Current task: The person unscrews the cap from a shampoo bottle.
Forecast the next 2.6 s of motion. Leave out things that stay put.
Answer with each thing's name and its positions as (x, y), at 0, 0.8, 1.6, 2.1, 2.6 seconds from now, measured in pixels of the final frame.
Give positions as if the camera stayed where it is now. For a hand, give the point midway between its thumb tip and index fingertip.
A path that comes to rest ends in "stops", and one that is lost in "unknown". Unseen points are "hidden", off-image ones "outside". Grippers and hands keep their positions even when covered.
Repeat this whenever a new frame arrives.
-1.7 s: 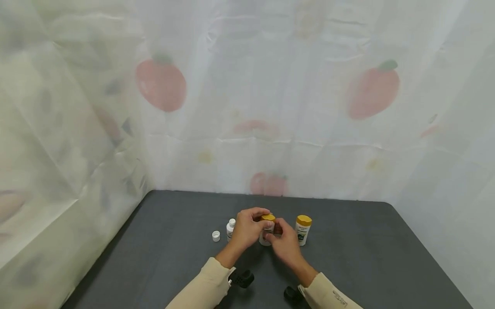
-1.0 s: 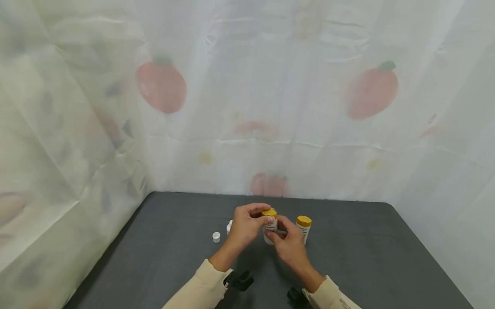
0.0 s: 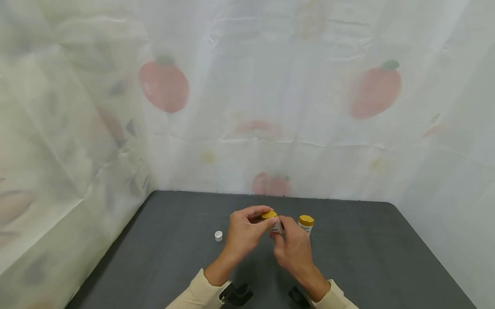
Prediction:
white shampoo bottle: (276, 230) (276, 225) (280, 242) (281, 238) (283, 239)
gold bottle cap: (270, 215) (271, 209) (278, 222) stops
left hand: (270, 215) (273, 209) (278, 223) stops
right hand: (268, 227) (268, 223) (270, 236) (271, 234) (273, 238)

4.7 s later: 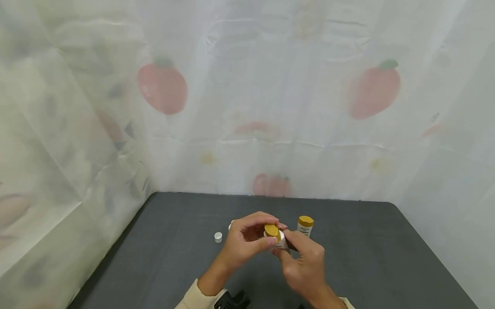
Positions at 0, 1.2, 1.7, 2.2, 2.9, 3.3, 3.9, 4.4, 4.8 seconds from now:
gold bottle cap: (271, 232) (267, 230) (268, 229) (263, 228) (270, 222) (270, 222) (266, 224) (271, 222) (271, 223)
left hand: (272, 232) (272, 231) (267, 228) (275, 228) (267, 222) (273, 221) stops

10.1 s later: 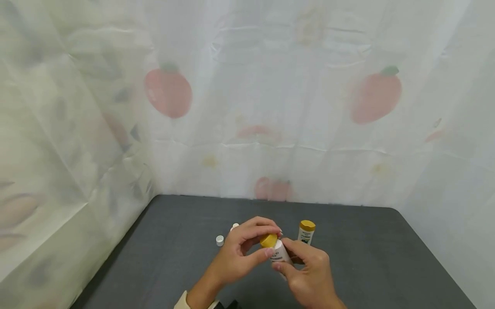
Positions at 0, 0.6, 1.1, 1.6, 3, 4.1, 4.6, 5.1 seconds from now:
white shampoo bottle: (281, 256) (277, 258) (280, 258) (280, 258) (281, 245) (279, 236) stops
gold bottle cap: (269, 240) (264, 240) (267, 241) (268, 242) (257, 238) stops
left hand: (271, 241) (275, 244) (270, 242) (269, 244) (255, 241) stops
right hand: (268, 255) (266, 257) (268, 256) (268, 257) (273, 243) (271, 233) stops

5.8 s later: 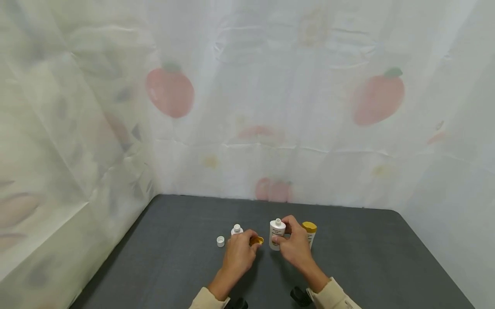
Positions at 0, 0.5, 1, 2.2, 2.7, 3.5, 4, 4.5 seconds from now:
left hand: (253, 243) (254, 244) (254, 244) (255, 246) (255, 247) (255, 249) (259, 245) (273, 239)
right hand: (270, 233) (269, 233) (269, 233) (270, 236) (269, 237) (268, 237) (278, 236) (305, 249)

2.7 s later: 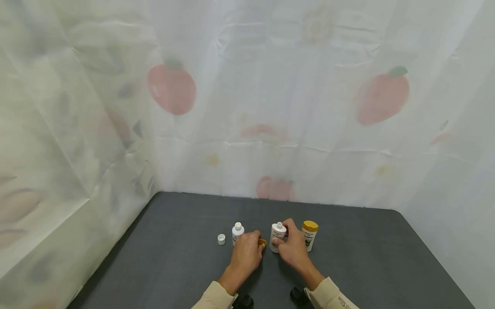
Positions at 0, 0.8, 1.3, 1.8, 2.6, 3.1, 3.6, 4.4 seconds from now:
white shampoo bottle with gold cap: (309, 235) (309, 235) (309, 235) (309, 235) (309, 235) (312, 236) (316, 234) (325, 240)
left hand: (256, 245) (256, 247) (260, 243) (275, 237) (306, 237) (310, 234) (310, 227) (316, 226)
right hand: (270, 236) (269, 236) (279, 235) (306, 248) (319, 245) (304, 236) (305, 238) (307, 239)

